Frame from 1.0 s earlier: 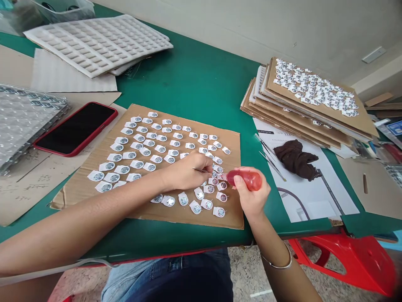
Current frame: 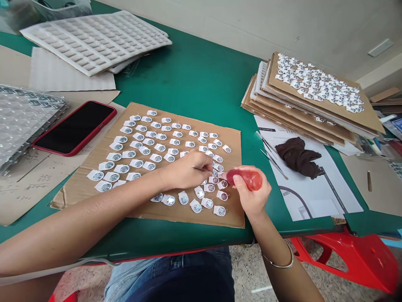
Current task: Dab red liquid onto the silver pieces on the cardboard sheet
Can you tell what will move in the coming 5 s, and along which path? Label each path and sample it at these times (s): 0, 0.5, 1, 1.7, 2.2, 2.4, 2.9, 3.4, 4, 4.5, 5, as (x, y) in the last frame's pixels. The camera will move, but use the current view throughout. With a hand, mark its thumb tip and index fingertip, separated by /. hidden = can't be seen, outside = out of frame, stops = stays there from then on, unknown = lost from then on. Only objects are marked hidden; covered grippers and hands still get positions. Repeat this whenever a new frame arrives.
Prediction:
squeeze bottle of red liquid: (244, 179) (244, 179) (244, 179) (243, 179) (242, 179) (241, 179) (241, 177) (285, 124) (257, 136) (254, 138) (228, 146)
metal tweezers: (203, 169) (203, 169) (203, 170) (202, 169) (202, 168) (202, 168) (202, 167) (198, 144) (200, 162) (202, 164) (212, 191)
left hand: (208, 174)/(207, 179) (208, 174)/(208, 179) (208, 173)/(208, 178) (207, 173)/(207, 178) (207, 172)/(208, 177) (207, 173)/(208, 177) (208, 173)/(209, 177) (214, 151)/(213, 153) (209, 163)/(209, 168) (208, 165)/(208, 171) (209, 181)/(210, 186)
right hand: (233, 177)/(240, 171) (234, 176)/(240, 171) (234, 177)/(240, 171) (234, 178)/(239, 172) (232, 178)/(237, 171) (231, 177)/(237, 171) (236, 176)/(240, 169) (311, 111)/(282, 119) (265, 125)/(257, 129) (257, 128)/(254, 129) (218, 144)/(221, 146)

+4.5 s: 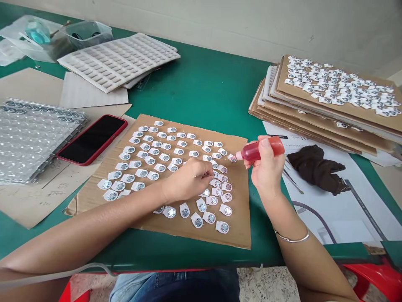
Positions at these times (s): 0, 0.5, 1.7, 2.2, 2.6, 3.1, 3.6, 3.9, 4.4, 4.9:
squeeze bottle of red liquid: (259, 149) (231, 158) (230, 159) (231, 158) (232, 157) (233, 158) (234, 158) (231, 157) (249, 173) (239, 176)
metal tweezers: (205, 176) (215, 205) (214, 210) (214, 210) (214, 209) (214, 208) (211, 203) (207, 176) (206, 166) (203, 162)
left hand: (210, 177)/(211, 183) (211, 193)/(212, 199) (213, 195)/(213, 202) (214, 195)/(213, 202) (213, 195)/(212, 202) (213, 195)/(213, 201) (209, 189)/(210, 196) (211, 176)/(212, 183) (210, 173)/(212, 176) (211, 173)/(211, 173)
right hand: (263, 140)/(260, 140) (220, 156)/(225, 157) (219, 157)/(224, 158) (220, 157)/(225, 158) (221, 155)/(226, 156) (222, 155)/(228, 157) (220, 159)/(228, 158) (217, 161)/(226, 158) (235, 170)/(240, 166) (226, 176)/(231, 171)

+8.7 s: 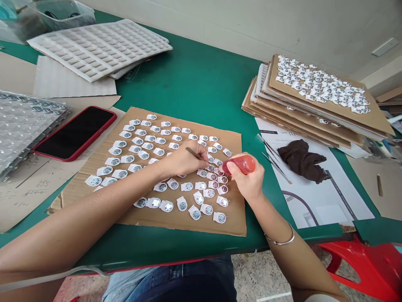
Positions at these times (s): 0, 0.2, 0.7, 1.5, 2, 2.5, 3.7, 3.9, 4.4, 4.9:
squeeze bottle of red liquid: (239, 165) (239, 165) (240, 165) (240, 165) (239, 165) (265, 153) (249, 152) (248, 152) (238, 153) (221, 161)
metal tweezers: (197, 156) (197, 156) (196, 155) (196, 156) (196, 156) (189, 147) (186, 173) (186, 174) (191, 179) (200, 211)
left hand: (208, 166)/(207, 167) (208, 166)/(207, 167) (208, 166)/(208, 167) (207, 165)/(207, 167) (207, 166)/(207, 167) (209, 157)/(208, 157) (197, 177)/(199, 181) (197, 177)/(198, 181) (196, 179)/(196, 187) (201, 195)/(201, 199)
right hand: (228, 163)/(232, 163) (228, 163)/(233, 162) (228, 162)/(233, 161) (228, 162)/(233, 161) (228, 163)/(232, 162) (274, 145)/(264, 146) (255, 142)/(251, 141) (254, 142)/(250, 142) (238, 144)/(238, 144) (207, 160)/(217, 155)

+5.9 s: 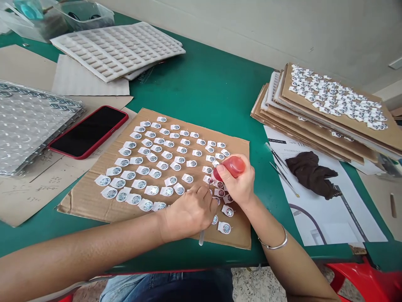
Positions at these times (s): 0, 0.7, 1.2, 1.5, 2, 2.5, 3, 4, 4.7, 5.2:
squeeze bottle of red liquid: (230, 168) (231, 168) (233, 166) (234, 167) (235, 169) (234, 168) (249, 180) (242, 182) stops
metal tweezers: (205, 218) (205, 218) (205, 217) (206, 216) (205, 215) (204, 191) (202, 168) (198, 166) stops
left hand: (209, 204)/(206, 207) (207, 202)/(206, 207) (207, 202)/(205, 207) (207, 202)/(205, 207) (208, 201)/(206, 207) (205, 188)/(205, 196) (207, 179)/(207, 181) stops
right hand: (217, 166)/(227, 162) (218, 166)/(228, 161) (221, 164)/(230, 160) (221, 165)/(231, 160) (221, 167)/(232, 162) (218, 168)/(229, 162) (236, 176)/(241, 171) (230, 179)/(235, 176) (227, 182)/(234, 178) (227, 182)/(233, 179)

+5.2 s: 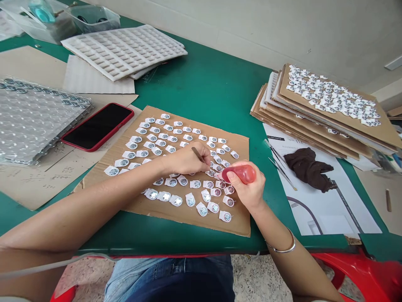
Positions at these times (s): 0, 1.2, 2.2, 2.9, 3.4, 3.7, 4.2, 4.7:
squeeze bottle of red liquid: (240, 174) (239, 175) (237, 174) (264, 161) (264, 159) (267, 160) (267, 161) (251, 162)
metal tweezers: (201, 157) (200, 157) (201, 157) (191, 169) (194, 187) (195, 187) (195, 188) (200, 197)
left hand: (209, 171)/(208, 171) (208, 170)/(208, 171) (209, 170)/(208, 171) (207, 179)/(206, 180) (204, 189)/(207, 193) (204, 188)/(207, 193) (204, 188)/(206, 193) (204, 194)/(205, 202)
right hand: (227, 172)/(233, 169) (226, 173)/(232, 169) (224, 173)/(230, 168) (276, 151)/(264, 149) (269, 149)/(259, 154) (272, 151)/(264, 154) (272, 152)/(264, 154) (249, 156)/(248, 155)

